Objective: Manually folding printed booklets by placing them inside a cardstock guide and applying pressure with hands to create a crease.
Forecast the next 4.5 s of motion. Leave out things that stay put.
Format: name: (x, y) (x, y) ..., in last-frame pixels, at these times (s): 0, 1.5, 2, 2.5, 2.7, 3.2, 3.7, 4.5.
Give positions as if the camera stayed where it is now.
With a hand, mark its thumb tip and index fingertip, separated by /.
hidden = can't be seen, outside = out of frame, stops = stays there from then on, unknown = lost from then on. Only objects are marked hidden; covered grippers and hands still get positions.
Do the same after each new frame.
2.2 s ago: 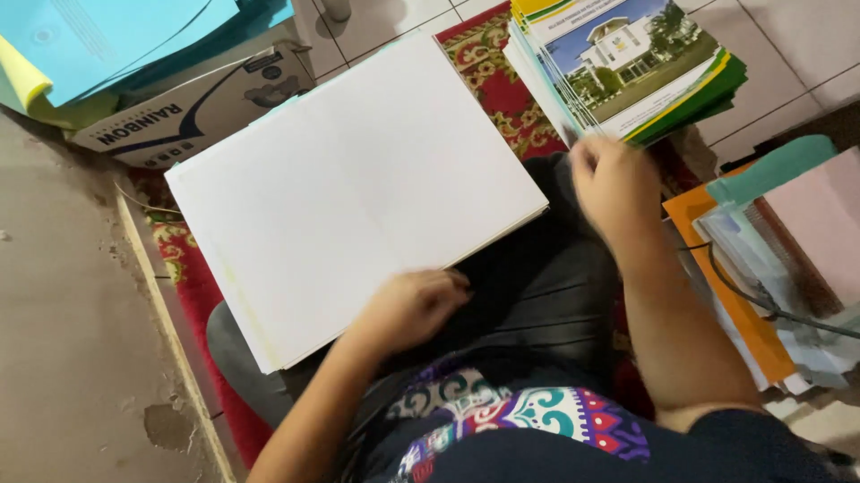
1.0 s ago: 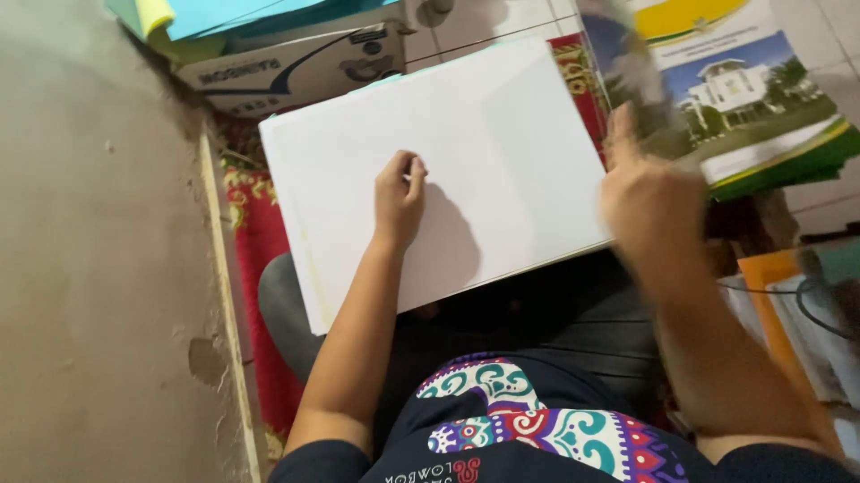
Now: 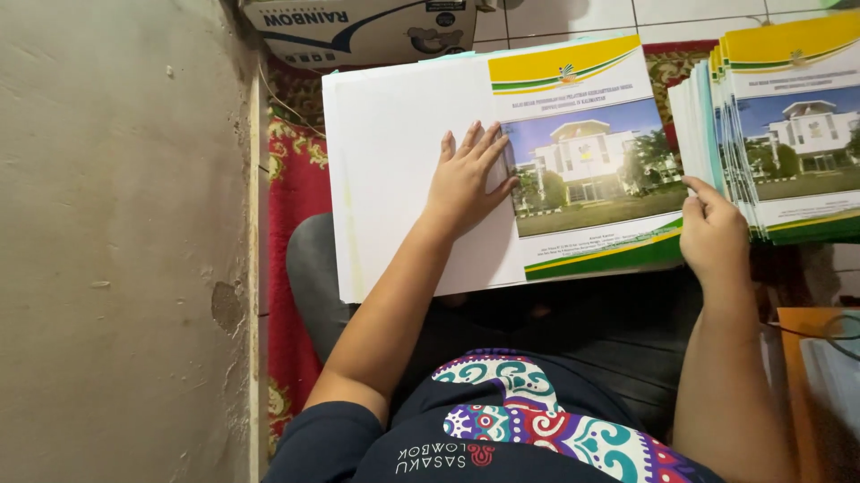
yellow and green printed folder with white inside: (587, 158) (554, 163) (506, 172) (502, 161) (504, 166) (507, 166) (508, 170) (498, 171)
left hand: (515, 182)/(505, 136) (484, 161)/(491, 125) (487, 149)/(475, 109) (487, 146)/(479, 105) (484, 145)/(477, 107) (483, 148)/(478, 104) (484, 148)/(477, 107) (475, 149)/(470, 101)
right hand: (693, 204)/(685, 183) (541, 207)/(531, 175) (507, 220)/(505, 180) (507, 190)/(497, 149) (497, 170)/(493, 127) (504, 181)/(503, 137) (493, 143)/(492, 101) (476, 110)/(467, 70)

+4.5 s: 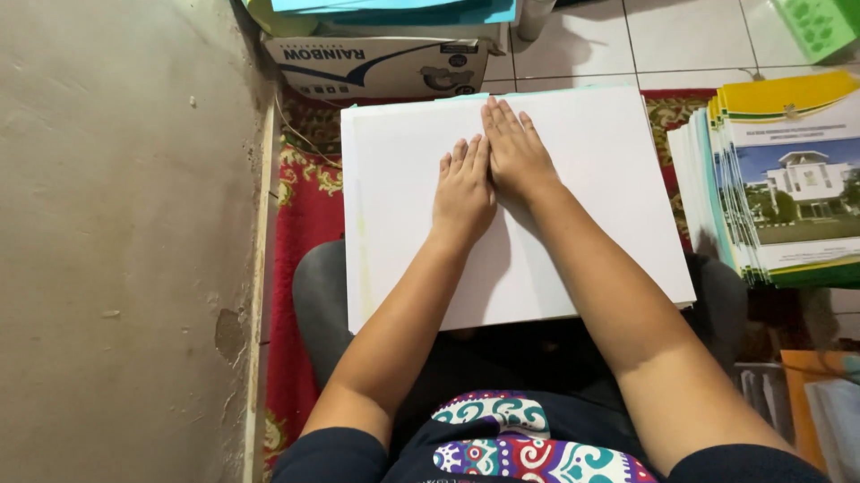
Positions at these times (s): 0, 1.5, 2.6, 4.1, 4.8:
left hand: (488, 184)/(485, 139) (490, 182)/(489, 140) (541, 206)/(534, 166) (540, 192)/(530, 156) (560, 229)/(558, 190)
right hand: (489, 147)/(482, 108) (562, 208)/(571, 172) (565, 207)/(578, 171) (564, 207)/(585, 170) (570, 207)/(589, 172)

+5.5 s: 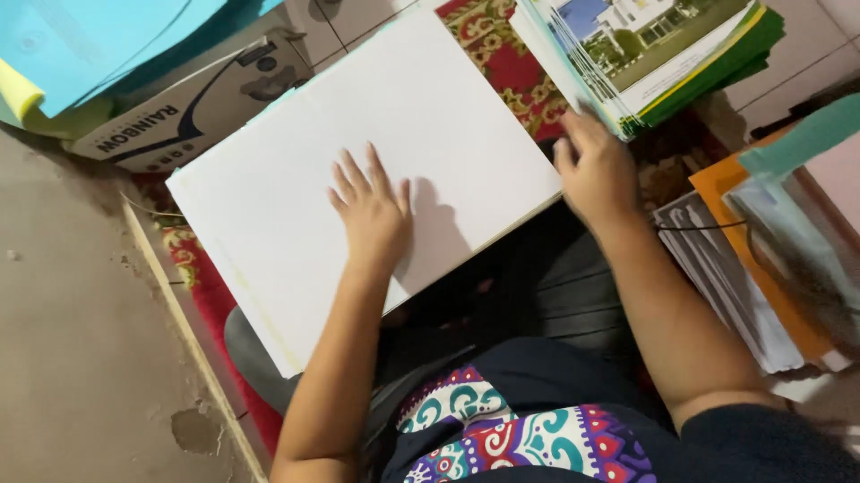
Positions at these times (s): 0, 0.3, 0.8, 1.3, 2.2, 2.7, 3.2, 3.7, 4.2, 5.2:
yellow and green printed folder with white inside: (645, 27) (645, 27) (646, 13) (466, 107) (411, 166) (405, 173) (415, 149) (331, 215) (338, 218) (346, 210)
left hand: (408, 185)/(369, 150) (378, 167)/(340, 134) (374, 161)/(339, 134) (371, 164)/(341, 140) (380, 203)/(343, 159) (382, 205)/(341, 162) (372, 199)/(341, 161) (255, 228)/(220, 187) (343, 174)/(312, 144) (342, 178)/(318, 138)
right hand: (560, 144)/(560, 116) (632, 108)/(639, 95) (647, 82)/(649, 92) (516, 156)/(507, 137) (564, 149)/(553, 134) (546, 158)/(541, 138) (550, 121)/(521, 110) (410, 234)/(384, 203) (393, 249)/(382, 219) (405, 246)/(383, 204)

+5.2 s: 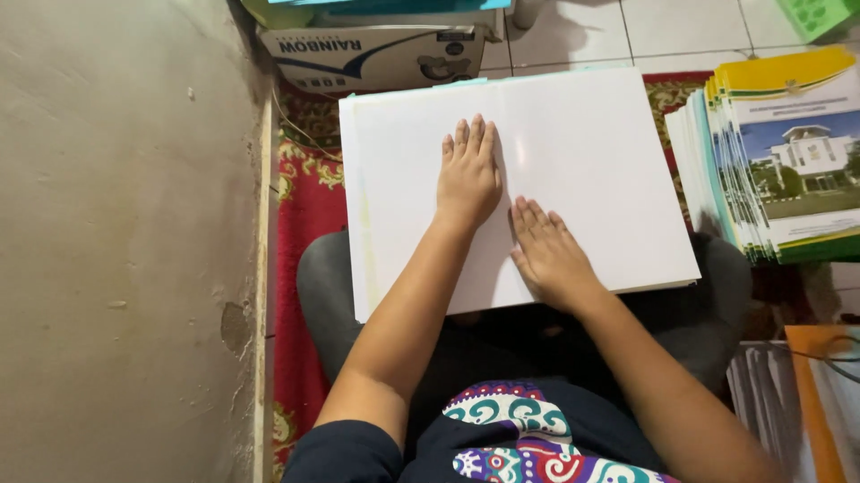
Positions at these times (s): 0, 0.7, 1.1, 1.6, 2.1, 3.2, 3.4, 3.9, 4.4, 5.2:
yellow and green printed folder with white inside: (511, 190) (512, 191) (504, 185) (510, 193) (503, 182) (507, 182) (510, 187) (506, 189) (499, 187) (491, 194)
left hand: (490, 166)/(489, 125) (487, 161)/(481, 118) (485, 160)/(480, 118) (486, 158)/(478, 118) (482, 161)/(480, 116) (480, 160)/(479, 118) (480, 161)/(478, 118) (479, 160)/(476, 117) (532, 258)/(527, 218) (514, 165)/(500, 129)
right hand: (513, 248)/(512, 205) (502, 191)/(499, 150) (502, 213)/(499, 174) (491, 148)/(489, 109) (513, 216)/(504, 177) (519, 218)/(507, 179) (506, 148)/(492, 112) (573, 157)/(578, 122) (568, 175)/(570, 141) (566, 177)/(570, 144)

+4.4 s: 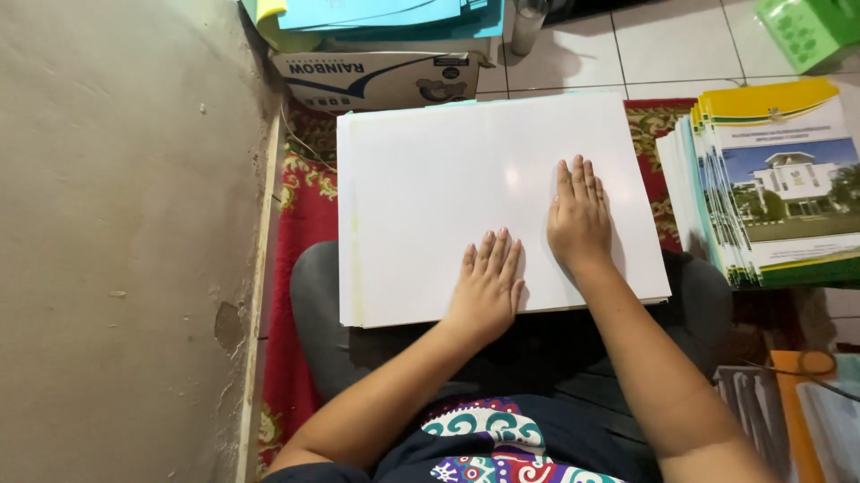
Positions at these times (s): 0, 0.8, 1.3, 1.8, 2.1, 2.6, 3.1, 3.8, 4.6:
yellow and green printed folder with white inside: (497, 208) (493, 212) (492, 207) (489, 205) (489, 213) (417, 219) stops
yellow and green printed folder with white inside: (790, 177) (790, 177) (790, 177) (790, 177) (790, 177) (790, 177) (802, 196) (638, 158) (593, 199)
left hand: (522, 280)/(518, 240) (506, 188)/(493, 153) (518, 228)/(510, 191) (526, 163)/(516, 126) (518, 209)/(513, 168) (523, 210)/(512, 164) (526, 207)/(516, 162) (526, 194)/(506, 162) (515, 209)/(515, 181)
right hand: (559, 199)/(562, 165) (558, 200)/(562, 168) (559, 199)/(564, 168) (562, 198)/(568, 166) (559, 201)/(565, 168) (670, 261)/(670, 244) (745, 265)/(784, 246) (635, 242)/(636, 232) (688, 227)/(682, 201)

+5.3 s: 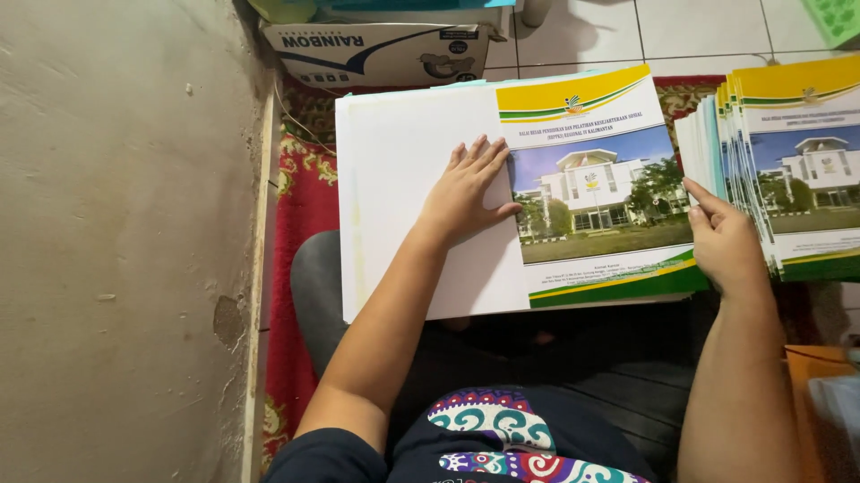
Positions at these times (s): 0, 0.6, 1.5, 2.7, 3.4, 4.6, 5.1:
yellow and green printed folder with white inside: (594, 188) (597, 185) (523, 196) (514, 199) (515, 193) stops
left hand: (518, 211)/(506, 148) (519, 212)/(509, 150) (339, 140)/(381, 73) (494, 169)/(491, 128) (499, 161)/(490, 125) (489, 169)/(483, 129) (533, 223)/(527, 185)
right hand: (695, 216)/(688, 182) (714, 208)/(684, 182) (513, 248)/(513, 204) (515, 221)/(508, 177) (502, 136)/(498, 97) (561, 172)/(588, 128) (565, 183)/(586, 141)

